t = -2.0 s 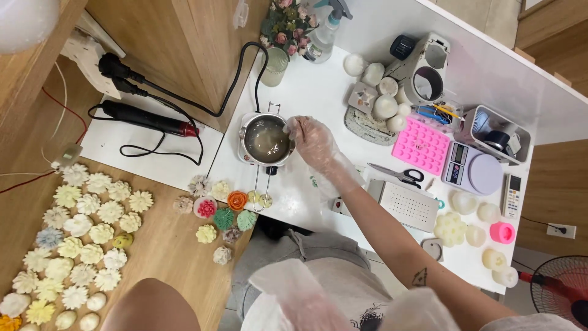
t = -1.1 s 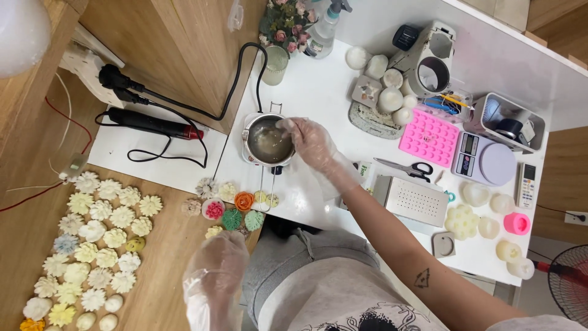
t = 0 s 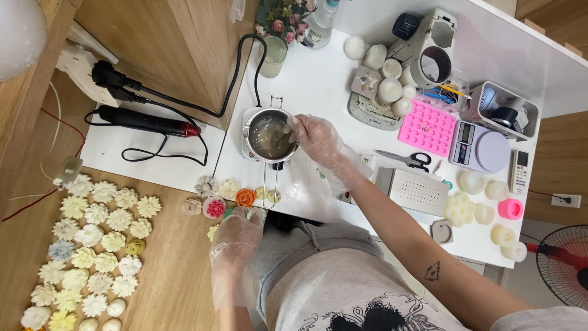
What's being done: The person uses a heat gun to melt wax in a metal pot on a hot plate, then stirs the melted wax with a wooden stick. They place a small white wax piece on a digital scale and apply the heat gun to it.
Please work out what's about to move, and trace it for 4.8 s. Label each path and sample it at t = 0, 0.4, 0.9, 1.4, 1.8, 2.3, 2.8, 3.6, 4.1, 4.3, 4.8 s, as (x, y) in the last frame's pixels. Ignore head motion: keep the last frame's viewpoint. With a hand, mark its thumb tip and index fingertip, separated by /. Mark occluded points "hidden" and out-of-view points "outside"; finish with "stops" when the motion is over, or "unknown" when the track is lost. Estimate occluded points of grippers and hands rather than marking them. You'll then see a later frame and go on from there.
wooden stirring stick: (284, 134) (295, 115) (292, 129) (282, 124) (285, 121) (285, 122) (288, 126) (284, 117) stops
left hand: (255, 209)/(244, 210) (252, 210)/(242, 211) (251, 210)/(242, 211) (249, 211)/(240, 213) (247, 212)/(238, 213) (248, 214)/(239, 213) (252, 211)/(248, 215) (227, 196)/(234, 198) (193, 209)/(200, 198) (257, 186)/(266, 179) (350, 198)/(347, 179)
right hand: (294, 117)/(288, 126) (316, 103)/(309, 109) (307, 113)/(302, 124) (298, 105)/(291, 116) (297, 102)/(292, 113) (297, 102)/(293, 112) (295, 106)/(290, 119) (328, 133)/(324, 117) (457, 211)/(459, 199) (444, 240)/(439, 228) (416, 257)/(409, 247)

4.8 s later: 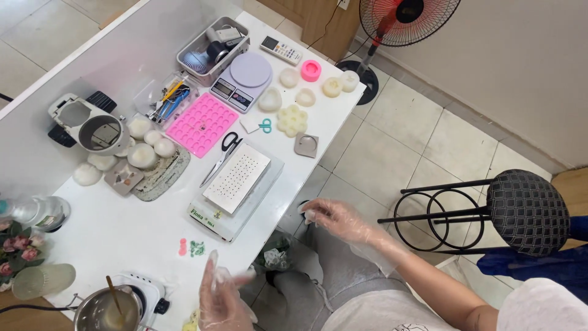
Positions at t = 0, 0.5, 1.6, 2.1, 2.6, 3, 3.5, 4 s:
translucent heart-shaped silicone mold: (269, 100) (269, 100) (269, 100) (269, 100) (269, 100) (269, 100) (273, 112) (275, 106)
left hand: (223, 274)/(210, 259) (252, 229)/(244, 231) (214, 166)/(186, 176) (207, 170)/(173, 196) (198, 200)/(186, 216) (189, 260)/(176, 244) (213, 265)/(206, 232) (277, 126)/(237, 154)
right hand: (311, 213)/(303, 210) (297, 195)/(289, 191) (297, 189)/(300, 191) (297, 200)/(298, 204) (301, 214)/(300, 216) (271, 149)/(262, 136) (283, 109)/(278, 98) (291, 105)/(276, 89)

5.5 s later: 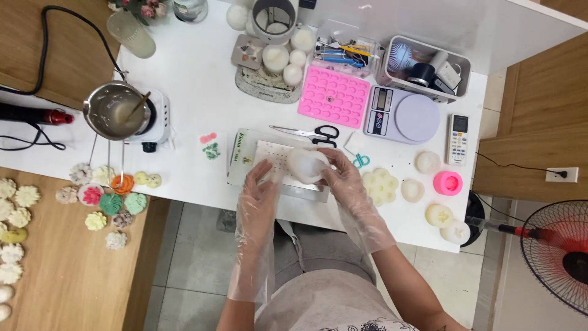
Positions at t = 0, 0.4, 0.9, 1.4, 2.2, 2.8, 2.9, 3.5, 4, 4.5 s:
small pink wax piece: (212, 136) (212, 136) (212, 136) (212, 136) (218, 134) (229, 133) (229, 132) (250, 103) (320, 154) (318, 159)
left hand: (278, 181)/(265, 161) (209, 169)/(207, 162) (242, 191)/(244, 186) (231, 197)/(232, 193) (225, 198)/(227, 195) (221, 202)/(223, 198) (221, 203)/(223, 198) (220, 150)/(221, 145) (225, 130)/(220, 130) (221, 131)/(221, 131)
right hand: (322, 171)/(316, 153) (327, 162)/(333, 147) (238, 122)/(236, 118) (236, 132)/(234, 128) (232, 137)/(233, 133) (237, 132)/(240, 129) (235, 131)/(236, 127) (263, 108)/(264, 97) (323, 159)/(320, 151) (322, 164)/(320, 155)

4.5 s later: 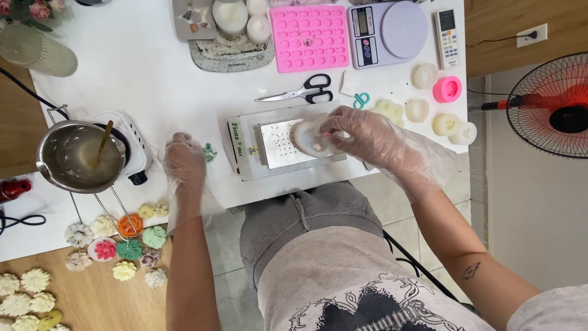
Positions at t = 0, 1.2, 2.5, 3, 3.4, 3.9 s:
translucent heart-shaped silicone mold: (314, 136) (315, 136) (282, 146) stops
small pink wax piece: (320, 135) (304, 133) stops
black and red heat gun: (13, 189) (13, 189) (13, 189) outside outside outside
left hand: (189, 142)/(188, 142) (277, 145)/(273, 130) outside outside outside outside
right hand: (329, 140)/(324, 132) (323, 168)/(330, 106) (297, 210)/(304, 188) (299, 243)/(309, 230) (284, 222)/(282, 203) (263, 234)/(256, 217)

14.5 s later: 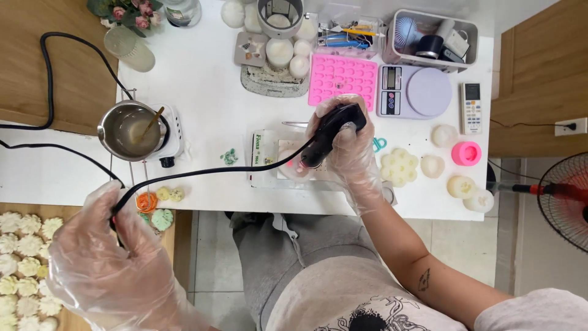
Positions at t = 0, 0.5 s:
black and red heat gun: (331, 133) (309, 123)
right hand: (350, 138)/(335, 104) (324, 102)/(304, 94)

